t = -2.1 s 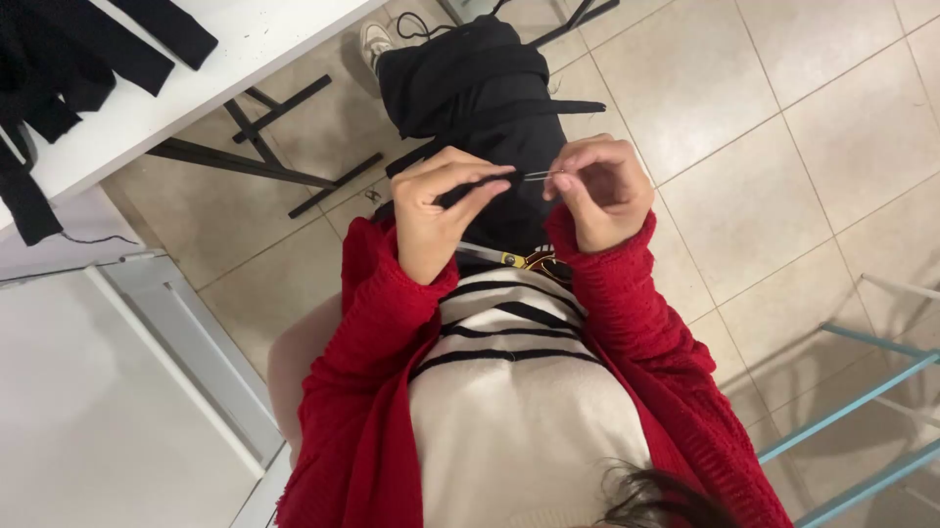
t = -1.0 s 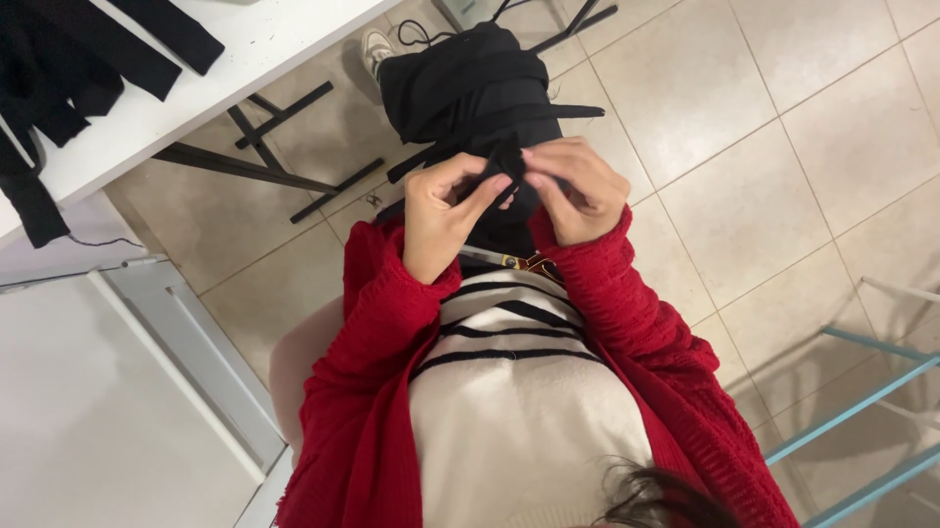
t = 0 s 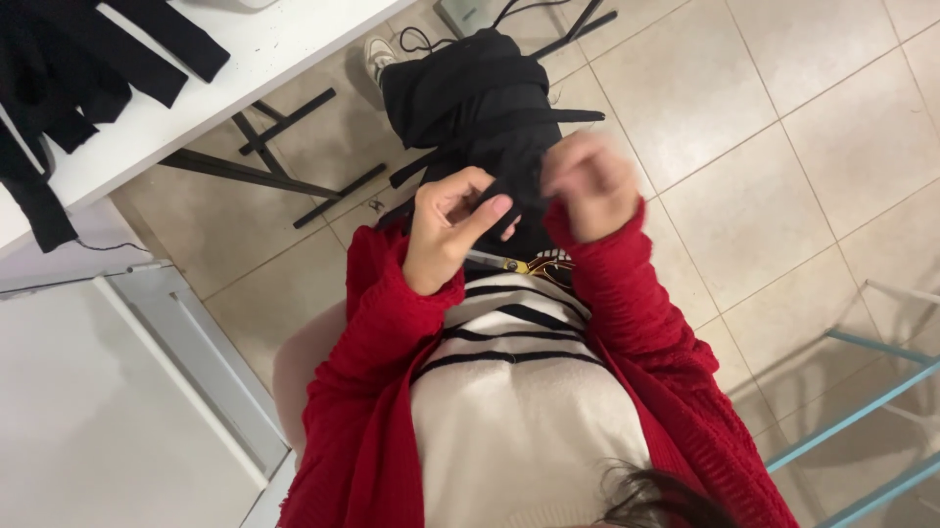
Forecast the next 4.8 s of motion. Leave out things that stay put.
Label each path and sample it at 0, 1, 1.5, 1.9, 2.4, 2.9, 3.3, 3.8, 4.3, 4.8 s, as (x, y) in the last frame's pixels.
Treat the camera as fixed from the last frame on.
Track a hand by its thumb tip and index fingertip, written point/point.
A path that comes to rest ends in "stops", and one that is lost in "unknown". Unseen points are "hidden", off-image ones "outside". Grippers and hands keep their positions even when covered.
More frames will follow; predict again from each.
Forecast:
black fabric strip: (502, 188) (497, 210) (516, 156) (490, 161) (502, 170) (470, 145) (464, 149) (466, 143) (472, 149) (461, 149)
left hand: (512, 198)/(512, 217) (521, 205)/(513, 193) (531, 189)/(519, 179) (502, 176)/(504, 180) (498, 177)/(508, 202) (474, 155)/(479, 154) (470, 153)/(466, 163) (467, 151)/(466, 152) (481, 155)/(475, 154) (469, 160)/(461, 151)
right hand: (557, 175)/(561, 154) (531, 206)/(525, 200) (561, 157)/(564, 142) (500, 203)/(536, 159) (515, 188)/(518, 166) (522, 183)/(558, 166) (498, 182)/(502, 175) (483, 193)/(486, 190) (483, 184)/(509, 183) (495, 183)/(500, 184)

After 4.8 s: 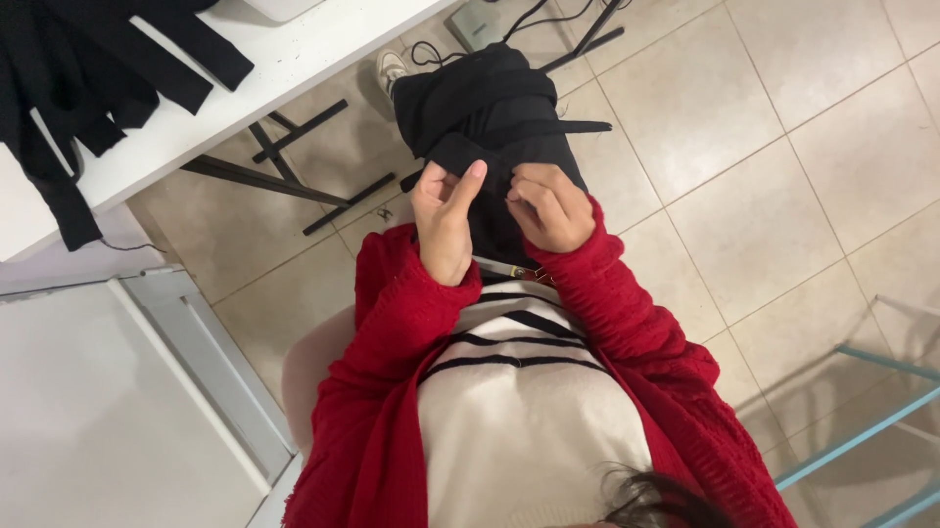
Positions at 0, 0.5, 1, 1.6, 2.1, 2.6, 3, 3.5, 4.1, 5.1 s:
black fabric strip: (473, 157) (475, 165) (476, 166) (476, 168) (479, 175) (471, 176) (496, 334) (473, 341) (451, 339) (497, 242)
left hand: (480, 168)/(472, 160) (459, 162)/(469, 163) (474, 172)/(479, 162) (474, 177)/(467, 159) (483, 186)/(478, 171) (467, 194)/(471, 181) (536, 425)/(551, 444) (552, 429)/(512, 387) (537, 420)/(544, 432) (508, 244)/(488, 249)
right hand: (506, 190)/(510, 191) (495, 199)/(498, 193) (505, 185)/(519, 185) (514, 182)/(526, 180) (527, 184)/(534, 182) (560, 196)/(559, 184) (656, 436)/(650, 413) (622, 478)/(616, 477) (594, 421)/(603, 425) (556, 264)/(570, 264)

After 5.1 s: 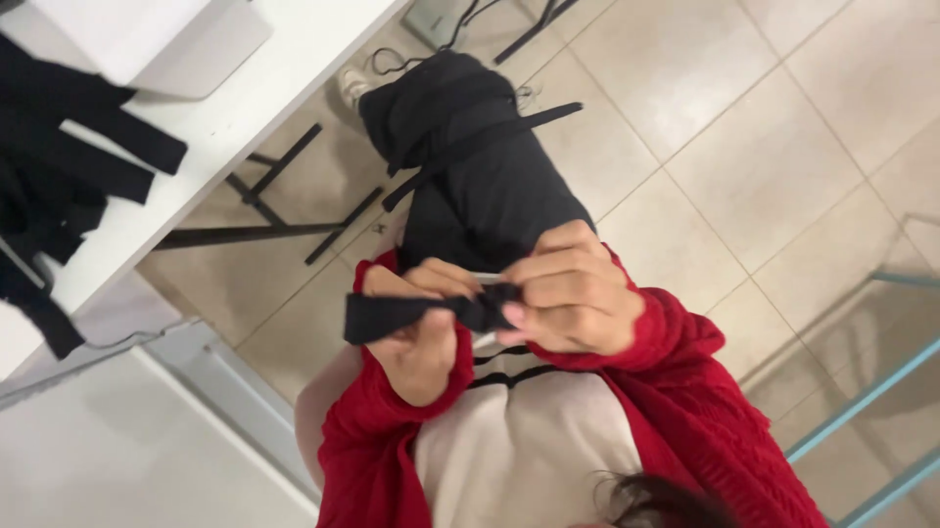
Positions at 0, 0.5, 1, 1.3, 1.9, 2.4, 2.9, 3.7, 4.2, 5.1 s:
black fabric strip: (433, 308) (429, 252) (448, 228) (445, 203) (440, 193) (429, 197) (427, 196) (428, 223) (416, 209) (410, 212)
left hand: (443, 309)/(429, 313) (445, 262)/(448, 266) (461, 245)/(461, 256) (461, 234)/(466, 238) (464, 204)/(461, 188) (441, 203)/(442, 197) (437, 201)/(437, 201) (448, 218)/(443, 216) (424, 211)/(425, 213) (401, 208)/(402, 213)
right hand: (496, 319)/(511, 314) (487, 300)/(476, 261) (463, 268)/(454, 234) (488, 237)/(479, 223) (473, 233)/(493, 209) (474, 216)/(495, 188) (483, 203)/(496, 195) (478, 205)/(488, 212) (480, 222)/(491, 218) (478, 245)/(476, 194)

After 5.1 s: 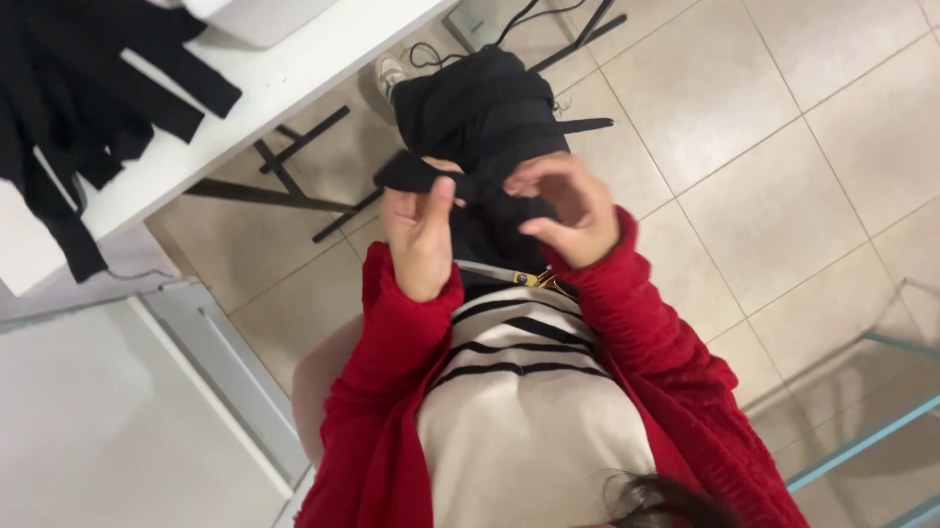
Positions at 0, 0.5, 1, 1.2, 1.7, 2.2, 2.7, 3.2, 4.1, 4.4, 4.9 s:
black fabric strip: (455, 182) (460, 183) (470, 175) (487, 185) (503, 184) (497, 185) (498, 186) (487, 175) (465, 171) (478, 171) (459, 167)
left hand: (448, 176)/(448, 181) (464, 183)/(466, 191) (477, 185)/(474, 175) (505, 200)/(503, 199) (509, 212)/(508, 218) (507, 201)/(496, 215) (504, 211)/(512, 222) (499, 194)/(501, 174) (472, 179)/(471, 169) (492, 187)/(491, 171) (459, 171)/(464, 169)
right hand: (516, 225)/(521, 176) (498, 211)/(516, 205) (517, 229)/(529, 209) (510, 240)/(502, 203) (510, 220)/(511, 200) (510, 232)/(510, 214) (513, 233)/(510, 210) (510, 224)/(524, 198) (524, 224)/(541, 218) (516, 211)/(535, 201) (511, 220)/(529, 213)

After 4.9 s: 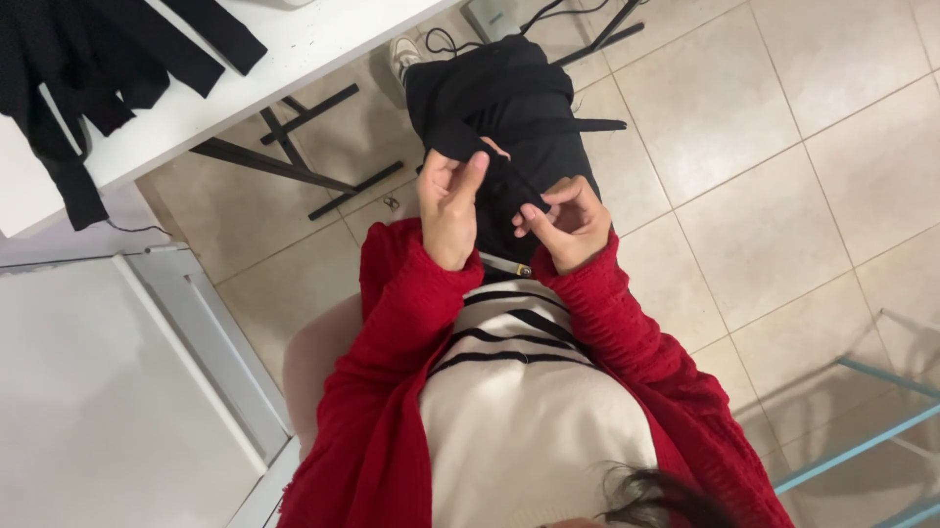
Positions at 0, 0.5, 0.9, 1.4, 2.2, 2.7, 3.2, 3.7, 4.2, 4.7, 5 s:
black fabric strip: (479, 150) (485, 161) (514, 178) (523, 164) (533, 181) (525, 174) (490, 154) (437, 116) (506, 159) (507, 164) (483, 160)
left hand: (481, 152)/(486, 151) (508, 183)/(505, 164) (527, 198)/(512, 211) (526, 177)/(524, 187) (531, 185)/(529, 194) (537, 189)/(542, 168) (491, 163)/(488, 130) (451, 142)/(437, 110) (513, 172)/(520, 156) (515, 178)/(520, 171) (469, 145)/(482, 146)
right hand: (525, 209)/(543, 203) (507, 234)/(534, 174) (516, 218)/(525, 186) (528, 225)/(534, 210) (537, 234)/(541, 208) (538, 222)/(557, 192) (530, 206)/(522, 226) (540, 223)/(535, 232) (525, 190)/(519, 186) (515, 192)/(512, 208) (512, 199)/(504, 233)

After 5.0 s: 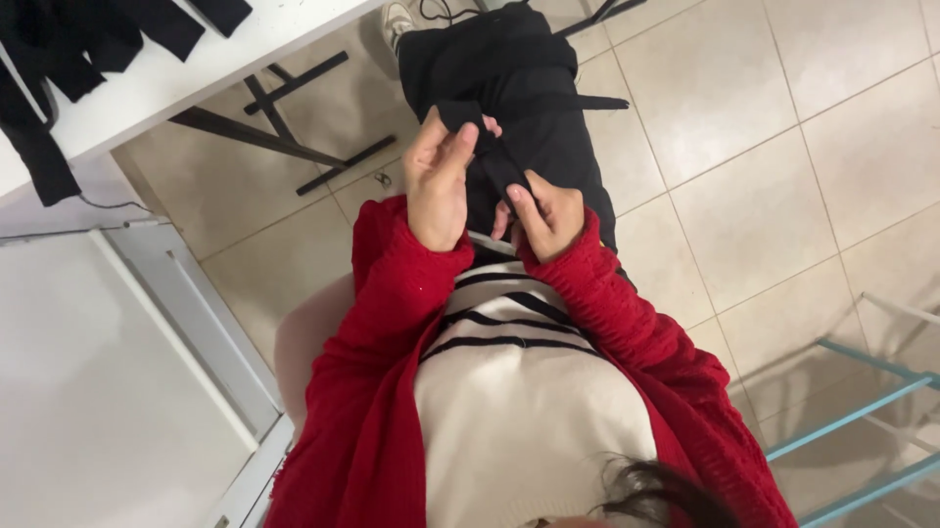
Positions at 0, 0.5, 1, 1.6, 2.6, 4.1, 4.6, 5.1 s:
black fabric strip: (485, 141) (497, 148) (533, 164) (534, 164) (536, 169) (531, 162) (535, 161) (536, 178)
left hand: (471, 124)/(484, 126) (489, 131)/(499, 131) (537, 177)/(521, 196) (538, 172)/(520, 192) (539, 181)/(523, 191) (538, 183)/(518, 196) (535, 168)/(524, 184) (538, 195)/(528, 204)
right hand: (515, 183)/(505, 218) (527, 219)/(516, 240) (527, 201)/(537, 168) (534, 218)/(539, 190) (534, 217)/(543, 195) (519, 210)/(532, 174) (528, 215)/(527, 204) (535, 220)/(546, 187)

